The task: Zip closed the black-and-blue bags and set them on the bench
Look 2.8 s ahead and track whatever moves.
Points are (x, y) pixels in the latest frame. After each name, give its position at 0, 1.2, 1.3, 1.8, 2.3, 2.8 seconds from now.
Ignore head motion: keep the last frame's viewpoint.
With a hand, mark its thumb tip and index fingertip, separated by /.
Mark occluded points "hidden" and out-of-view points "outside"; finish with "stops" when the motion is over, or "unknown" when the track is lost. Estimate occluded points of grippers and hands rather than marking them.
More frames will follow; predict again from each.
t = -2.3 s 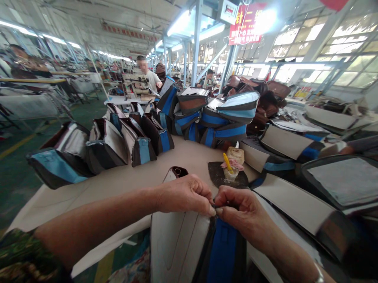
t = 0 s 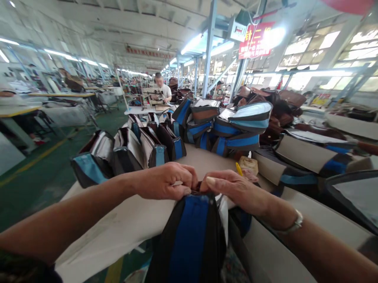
black bag with dark blue stripe and white side panel: (190, 236) (173, 247) (173, 248) (173, 247) (175, 245) (176, 248)
left hand: (188, 194)/(183, 198) (185, 217)/(185, 215) (190, 217)/(185, 217) (182, 214)/(174, 217) (195, 212)/(178, 219) (193, 216)/(178, 226)
right hand: (204, 185)/(204, 200) (192, 217)/(194, 209) (193, 216)/(194, 209) (191, 214)/(195, 211) (202, 221)/(189, 224) (194, 212)/(199, 226)

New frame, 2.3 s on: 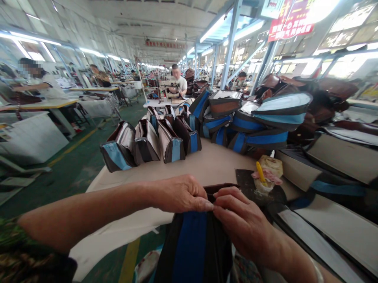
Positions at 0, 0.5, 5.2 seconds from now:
left hand: (217, 211)/(198, 215) (215, 215)/(198, 221) (213, 238)/(209, 232)
right hand: (223, 220)/(210, 221) (215, 211)/(221, 225) unknown

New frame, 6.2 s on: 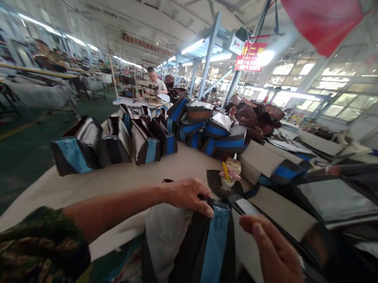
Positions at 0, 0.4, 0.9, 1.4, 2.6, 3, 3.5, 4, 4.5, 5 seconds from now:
black bag with light blue stripe and white side panel: (195, 240) (203, 241) (203, 238) (202, 237) (202, 236) (210, 233) (176, 218) (163, 222) stops
left hand: (217, 219)/(203, 210) (225, 230)/(213, 214) (221, 216)/(216, 214) (214, 209)/(212, 211) (214, 214)/(211, 219) (212, 206)/(212, 211) (184, 190)/(182, 191) (185, 199)/(182, 199) (188, 197)/(182, 200) (183, 196)/(178, 205)

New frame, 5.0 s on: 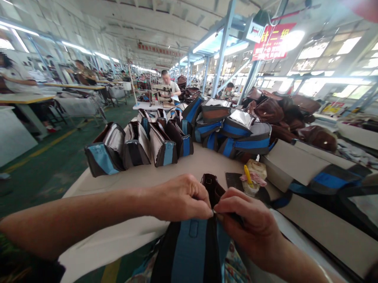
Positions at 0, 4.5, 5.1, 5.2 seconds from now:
black bag with dark blue stripe and teal side panel: hidden (229, 212) (217, 227) (216, 227)
left hand: (211, 212)/(205, 222) (251, 204)/(234, 202) (243, 206)/(237, 206) (243, 207)/(238, 207)
right hand: (225, 215)/(217, 219) (242, 212)/(239, 202) (243, 209)/(245, 212) (245, 206)/(245, 210)

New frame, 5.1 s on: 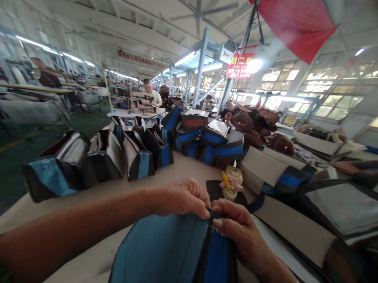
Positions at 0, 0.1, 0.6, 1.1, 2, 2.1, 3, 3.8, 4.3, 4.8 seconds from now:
black bag with dark blue stripe and teal side panel: (183, 250) (182, 250) (184, 252) (184, 260) (194, 281) (189, 279) outside outside stops
left hand: (210, 220)/(206, 220) (210, 220)/(207, 221) (210, 219)/(204, 222) (212, 215)/(195, 227) (213, 236)/(194, 243) (207, 233)/(191, 238) (196, 254)/(176, 247) (186, 242)/(179, 249) (184, 242)/(177, 250) (187, 250)/(181, 252)
right hand: (212, 223)/(215, 225) (215, 219)/(216, 223) (208, 217)/(214, 223) (214, 229)/(206, 235) (217, 238)/(224, 246) (212, 233)/(218, 239) (193, 255)/(195, 226) (191, 248)/(192, 226) (194, 247)/(194, 227) (194, 246)/(194, 228)

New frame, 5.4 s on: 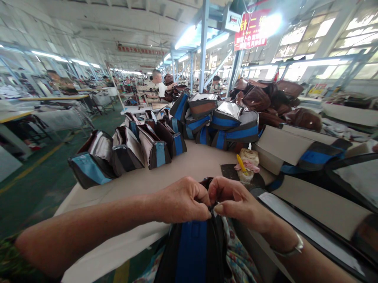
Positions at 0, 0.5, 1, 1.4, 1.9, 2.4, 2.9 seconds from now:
left hand: (207, 217)/(201, 220) (208, 218)/(202, 220) (204, 213)/(198, 215) (200, 211)/(194, 215) (199, 210)/(191, 215) (210, 215)/(188, 218) (210, 203)/(192, 220)
right hand: (214, 212)/(212, 203) (213, 215)/(213, 203) (216, 208)/(212, 207) (213, 201)/(210, 209) (211, 208)/(209, 213) (219, 225)/(206, 223) (210, 210)/(222, 222)

